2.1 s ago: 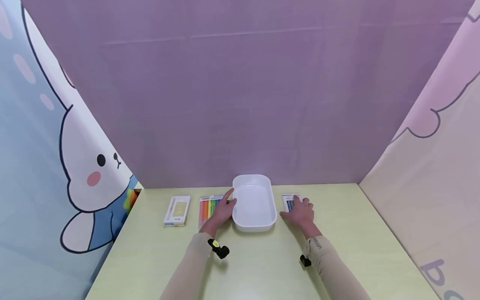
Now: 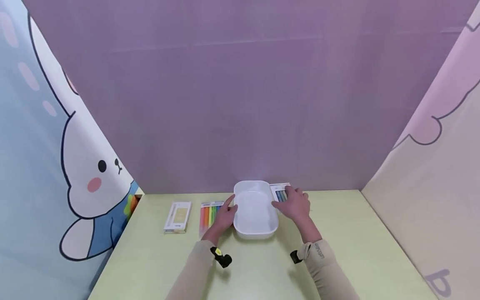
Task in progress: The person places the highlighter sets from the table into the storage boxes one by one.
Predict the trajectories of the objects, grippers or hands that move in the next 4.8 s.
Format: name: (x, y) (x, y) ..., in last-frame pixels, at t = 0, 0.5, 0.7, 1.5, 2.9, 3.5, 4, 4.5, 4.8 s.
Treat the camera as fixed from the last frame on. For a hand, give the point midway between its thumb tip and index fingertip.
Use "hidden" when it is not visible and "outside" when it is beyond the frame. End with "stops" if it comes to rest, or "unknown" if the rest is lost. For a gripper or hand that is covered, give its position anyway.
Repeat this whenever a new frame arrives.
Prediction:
white box of highlighters with colorful print: (283, 195) (268, 194) (261, 195) (252, 195) (254, 215) stops
right hand: (278, 195) (263, 196) (257, 194) (247, 194) (276, 196) (271, 206) stops

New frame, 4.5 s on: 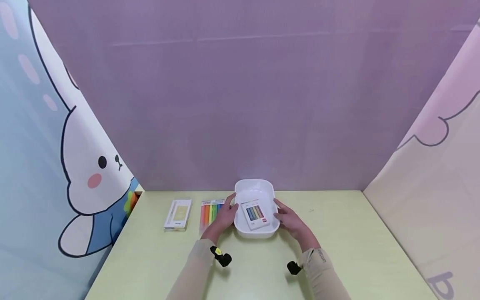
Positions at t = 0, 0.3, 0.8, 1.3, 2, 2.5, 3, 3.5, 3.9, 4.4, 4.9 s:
left hand: (235, 197) (236, 197) (234, 201) (228, 207) (225, 214) (220, 217) (218, 217) (216, 221) (215, 220) (215, 217) (217, 212)

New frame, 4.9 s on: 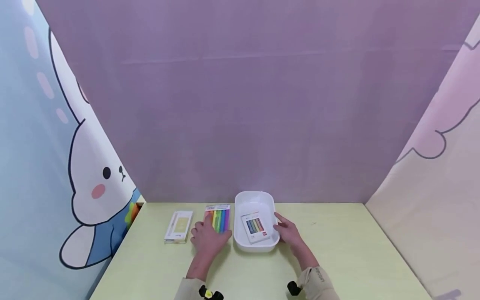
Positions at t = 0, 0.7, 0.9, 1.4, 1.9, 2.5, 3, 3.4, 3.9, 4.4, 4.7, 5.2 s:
clear pack of rainbow highlighters: (217, 221) (227, 216) (231, 215) (239, 214) (245, 212) (250, 210) (252, 210) (251, 223) stops
left hand: (219, 223) (229, 217) (233, 215) (241, 215) (247, 213) (253, 211) (256, 211) (252, 209) (233, 218) (215, 227) (207, 230) (186, 226)

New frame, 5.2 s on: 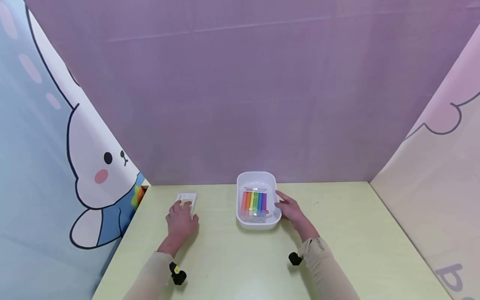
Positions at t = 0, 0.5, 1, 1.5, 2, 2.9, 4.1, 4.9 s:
white box with yellow panel: (185, 205) (184, 205) (184, 205) (184, 206) (184, 208) (185, 212) (211, 203) (236, 190)
left hand: (191, 209) (183, 206) (184, 205) (185, 205) (185, 209) (186, 213) (211, 203) (236, 190)

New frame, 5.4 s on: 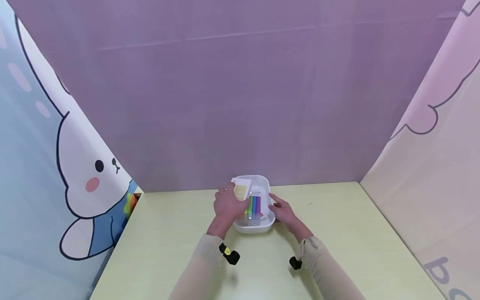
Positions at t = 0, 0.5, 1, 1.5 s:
white box with yellow panel: (240, 193) (248, 193) (250, 203) (249, 205)
left hand: (239, 192) (249, 192) (248, 194) (242, 205)

